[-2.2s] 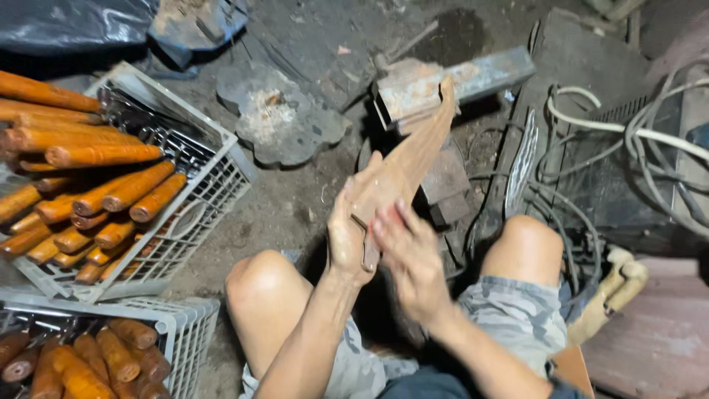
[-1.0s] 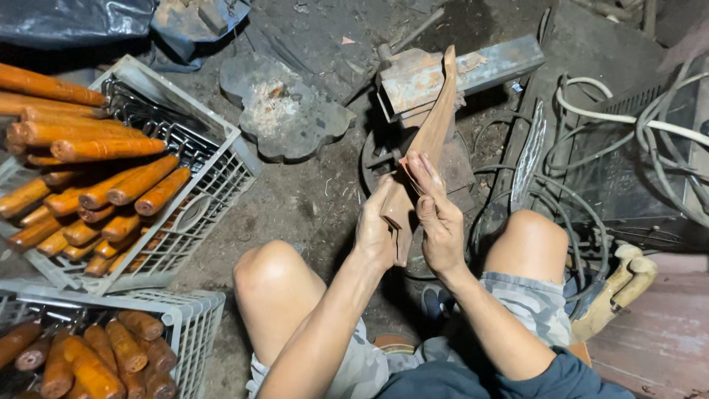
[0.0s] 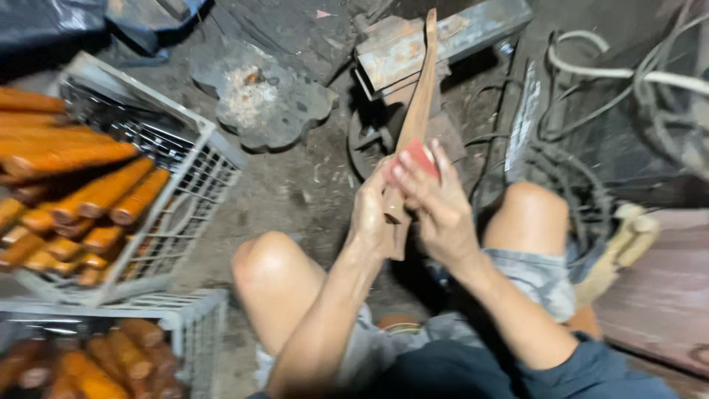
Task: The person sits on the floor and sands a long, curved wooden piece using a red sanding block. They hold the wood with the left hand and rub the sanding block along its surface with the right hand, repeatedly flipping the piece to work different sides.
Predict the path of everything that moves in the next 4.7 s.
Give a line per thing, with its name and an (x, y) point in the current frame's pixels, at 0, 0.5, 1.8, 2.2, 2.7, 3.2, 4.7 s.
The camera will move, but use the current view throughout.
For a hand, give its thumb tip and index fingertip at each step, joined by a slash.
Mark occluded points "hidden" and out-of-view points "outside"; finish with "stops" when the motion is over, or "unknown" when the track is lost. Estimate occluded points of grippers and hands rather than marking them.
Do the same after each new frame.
long curved wooden piece: (413, 131) (422, 131) (394, 87) (350, 86) (313, 90) (311, 96) (361, 100)
red sanding block: (414, 161) (418, 164) (437, 164) (401, 188) (426, 212) (399, 244) (361, 167)
left hand: (386, 164)/(407, 154) (383, 163)/(415, 160) (388, 153)/(392, 153) (354, 141)/(369, 139) (293, 117)/(345, 131) (294, 117)/(339, 135) (351, 147)/(385, 163)
right hand: (412, 209)/(396, 183) (412, 208)/(399, 182) (452, 207)/(449, 164) (410, 208)/(404, 160) (435, 256)/(430, 219) (407, 287)/(404, 248) (397, 212)/(375, 181)

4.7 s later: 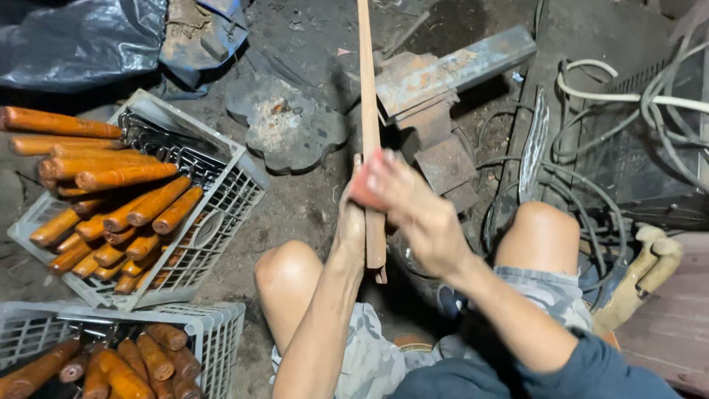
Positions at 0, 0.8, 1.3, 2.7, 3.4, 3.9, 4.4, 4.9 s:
long curved wooden piece: (371, 133) (349, 136) (376, 137) (363, 160) (350, 153) (356, 159) (340, 147) (304, 151)
red sanding block: (370, 185) (363, 194) (387, 177) (402, 232) (376, 175) (399, 225) (361, 229) (373, 252)
left hand: (361, 172)/(391, 188) (342, 168)/(368, 166) (369, 184)/(378, 177) (353, 189)/(355, 175) (338, 174)/(350, 167) (321, 170)/(353, 145) (321, 162)/(338, 151) (304, 160)/(312, 161)
right hand: (401, 226)/(382, 196) (378, 219)/(365, 174) (390, 183)/(384, 138) (413, 252)/(404, 214) (393, 207)/(381, 171) (417, 260)/(408, 225) (384, 281)/(368, 241) (389, 280)/(374, 243)

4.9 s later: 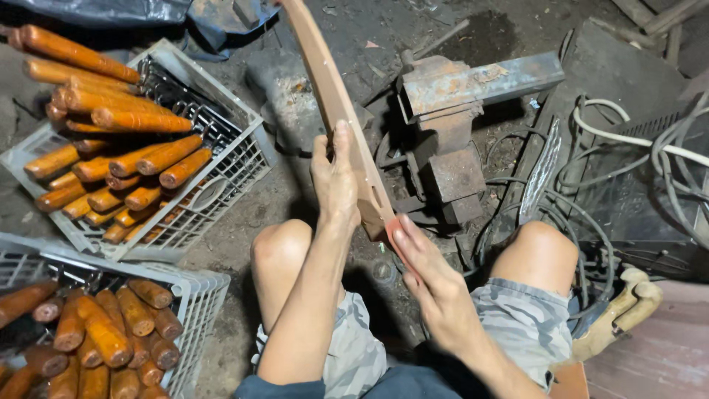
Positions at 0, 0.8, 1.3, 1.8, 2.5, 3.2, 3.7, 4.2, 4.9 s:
long curved wooden piece: (341, 120) (371, 119) (364, 115) (358, 119) (370, 127) (378, 133) (365, 121) (355, 118) (364, 129)
red sanding block: (395, 235) (406, 220) (417, 203) (400, 245) (409, 221) (406, 203) (395, 229) (395, 234) (443, 175)
left hand: (342, 129)/(344, 133) (371, 143)/(370, 154) (343, 133)/(363, 116) (333, 132)/(390, 132) (347, 144)/(398, 149) (355, 141)/(404, 147) (351, 141)/(373, 137) (346, 143)/(376, 140) (335, 143)/(385, 131)
right hand: (406, 266)/(399, 225) (407, 243)/(402, 204) (430, 250)/(427, 214) (408, 250)/(397, 210) (422, 250)/(409, 214) (424, 243)/(413, 207) (409, 245)/(398, 211) (405, 249)/(395, 211) (450, 220)/(450, 184)

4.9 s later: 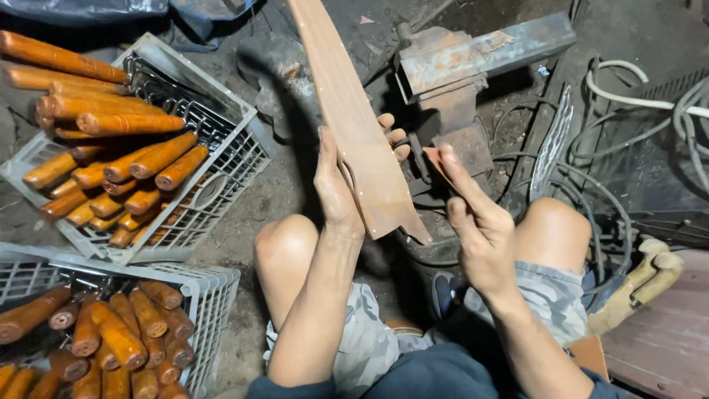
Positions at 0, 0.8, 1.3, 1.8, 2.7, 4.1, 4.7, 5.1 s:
long curved wooden piece: (348, 116) (313, 113) (301, 112) (315, 114) (364, 106) (367, 105) (387, 106) (410, 147)
red sanding block: (436, 162) (377, 220) (377, 202) (410, 243) (389, 199) (377, 222) (380, 230) (436, 145)
left hand: (317, 135)/(372, 117) (316, 136)/(331, 124) (309, 144)/(324, 130) (295, 142)/(347, 120) (338, 141)/(394, 133) (327, 142)/(386, 126) (350, 143)/(407, 140) (375, 152)/(416, 168)
right hand: (446, 211)/(443, 171) (398, 247)/(379, 216) (392, 241)/(377, 203) (425, 270)/(408, 238) (397, 232)/(384, 195) (396, 226)/(372, 190) (407, 226)/(376, 189) (461, 188)/(449, 150)

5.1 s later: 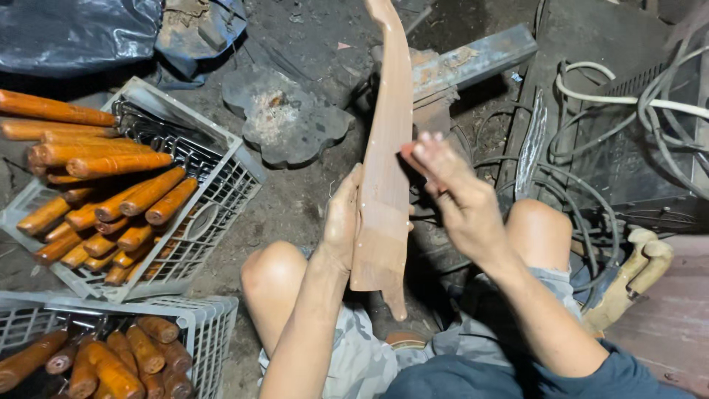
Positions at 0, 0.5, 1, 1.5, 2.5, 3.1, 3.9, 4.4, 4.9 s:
long curved wooden piece: (388, 161) (380, 187) (371, 190) (368, 187) (374, 184) (373, 187) stops
red sanding block: (411, 156) (398, 175) (381, 193) (377, 225) (400, 128) (392, 137) (385, 145) (382, 196) (383, 148)
left hand: (355, 168)/(396, 180) (304, 222)/(348, 212) (319, 241)/(333, 217) (313, 238)/(331, 216) (325, 241)/(341, 219) (325, 242)/(338, 222) (329, 248)/(339, 230) (327, 244)/(338, 226) (330, 242)/(346, 222)
right hand: (440, 194)/(423, 159) (408, 198)/(399, 169) (392, 221)/(372, 201) (387, 224)/(368, 210) (414, 165)/(394, 150) (406, 164)/(378, 156) (408, 178)/(385, 167) (399, 182)/(385, 161) (408, 170)/(378, 149)

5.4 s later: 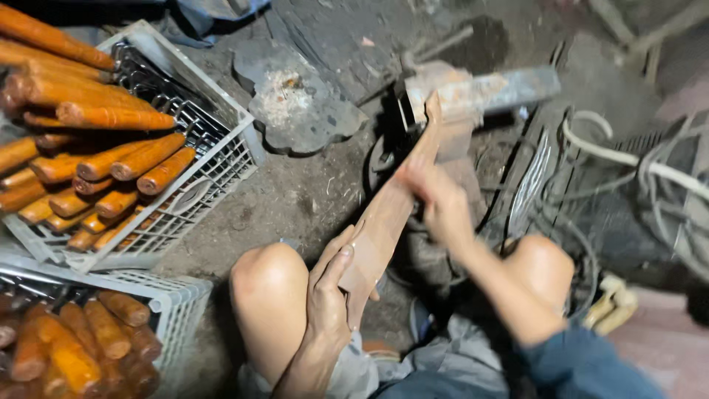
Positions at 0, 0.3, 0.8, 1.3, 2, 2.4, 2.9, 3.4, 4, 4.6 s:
long curved wooden piece: (388, 208) (384, 204) (385, 209) (396, 210) (423, 173) (414, 203) (415, 200) (415, 191) (412, 199) (410, 199)
red sanding block: (407, 174) (399, 179) (394, 188) (418, 158) (424, 186) (428, 202) (437, 165) (435, 146) (430, 161) (430, 197)
left hand: (345, 251)/(358, 227) (339, 248)/(353, 230) (338, 251)/(348, 232) (344, 264)/(357, 240) (402, 165)/(433, 157) (407, 169)/(433, 180) (403, 177)/(419, 189) (401, 181)/(420, 203) (402, 182)/(425, 211) (402, 175)/(422, 194)
right hand: (428, 185)/(404, 163) (421, 195)/(395, 175) (422, 204)/(398, 178) (426, 189)/(413, 170) (465, 177)/(465, 132) (445, 218)/(429, 174) (433, 186)/(427, 151) (436, 173)/(430, 140) (432, 180)/(427, 145) (423, 206)/(422, 177)

